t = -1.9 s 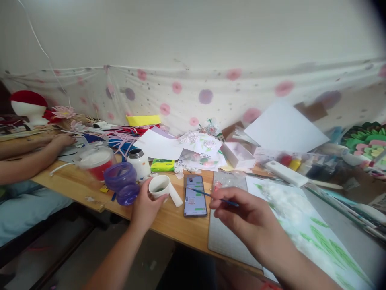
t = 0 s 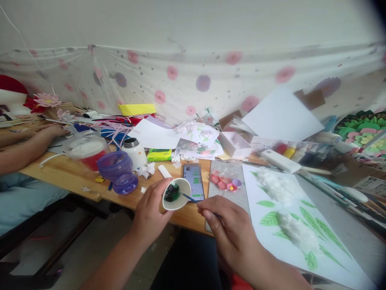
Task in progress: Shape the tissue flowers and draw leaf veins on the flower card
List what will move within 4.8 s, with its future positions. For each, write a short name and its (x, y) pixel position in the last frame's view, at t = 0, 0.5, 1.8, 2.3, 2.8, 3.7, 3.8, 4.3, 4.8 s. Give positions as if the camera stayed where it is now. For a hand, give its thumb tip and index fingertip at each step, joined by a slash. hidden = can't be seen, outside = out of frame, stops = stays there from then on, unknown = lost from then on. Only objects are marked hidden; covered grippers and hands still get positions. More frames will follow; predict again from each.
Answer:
thin blue paintbrush: (193, 200) (190, 197) (193, 187) (197, 185) (199, 191) (251, 238) (265, 251) (298, 265) (311, 281)
crumpled white tissue: (146, 170) (146, 170) (151, 168) (155, 161) (178, 181) (265, 246) (290, 260) (316, 254) outside
left hand: (168, 199)/(170, 179) (170, 200)/(172, 181) (154, 167)/(152, 164) (160, 162)/(157, 155) (169, 181)/(165, 163) (233, 217)/(229, 207) (248, 225)/(243, 217) (268, 222)/(263, 215) (311, 258)/(293, 238)
right hand: (206, 212)/(195, 209) (198, 211)/(187, 212) (214, 196)/(206, 191) (216, 195)/(208, 189) (224, 209)/(217, 199) (280, 267)/(268, 274) (296, 286)/outside outside outside

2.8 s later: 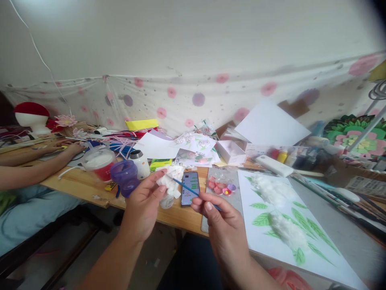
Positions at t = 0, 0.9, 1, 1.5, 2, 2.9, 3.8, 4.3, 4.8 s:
thin blue paintbrush: (189, 190) (233, 228) (244, 239) (274, 251) (282, 262) (278, 264) (293, 280) (305, 278) (302, 282)
crumpled white tissue: (172, 181) (230, 224) (246, 231) (269, 229) (298, 254) (275, 253) (277, 266) (281, 263) (292, 282)
left hand: (167, 183)/(164, 170) (215, 209)/(213, 202) (227, 215)/(224, 210) (244, 213)/(241, 208) (273, 237)/(264, 225) (256, 234)/(251, 222) (261, 243)/(250, 248) (263, 245)/(254, 233) (269, 258)/(262, 257)
right hand: (209, 203)/(203, 196) (253, 249)/(247, 258) (266, 264)/(260, 273) (302, 282)/(300, 288) (301, 286)/outside outside outside outside outside

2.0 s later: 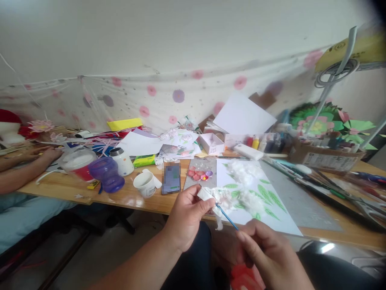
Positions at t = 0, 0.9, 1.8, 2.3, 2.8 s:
thin blue paintbrush: (227, 218) (228, 222) (237, 231) (243, 226) (242, 230)
crumpled white tissue: (216, 199) (208, 203) (207, 213) (209, 210) (209, 218)
left hand: (217, 199)/(214, 192) (208, 200)/(207, 193) (212, 206)/(207, 213) (213, 207)/(210, 201) (215, 215)/(212, 216)
right hand: (236, 230)/(241, 250) (241, 247)/(241, 257) (256, 251)/(257, 264) (264, 246)/(270, 265) (259, 233)/(263, 261)

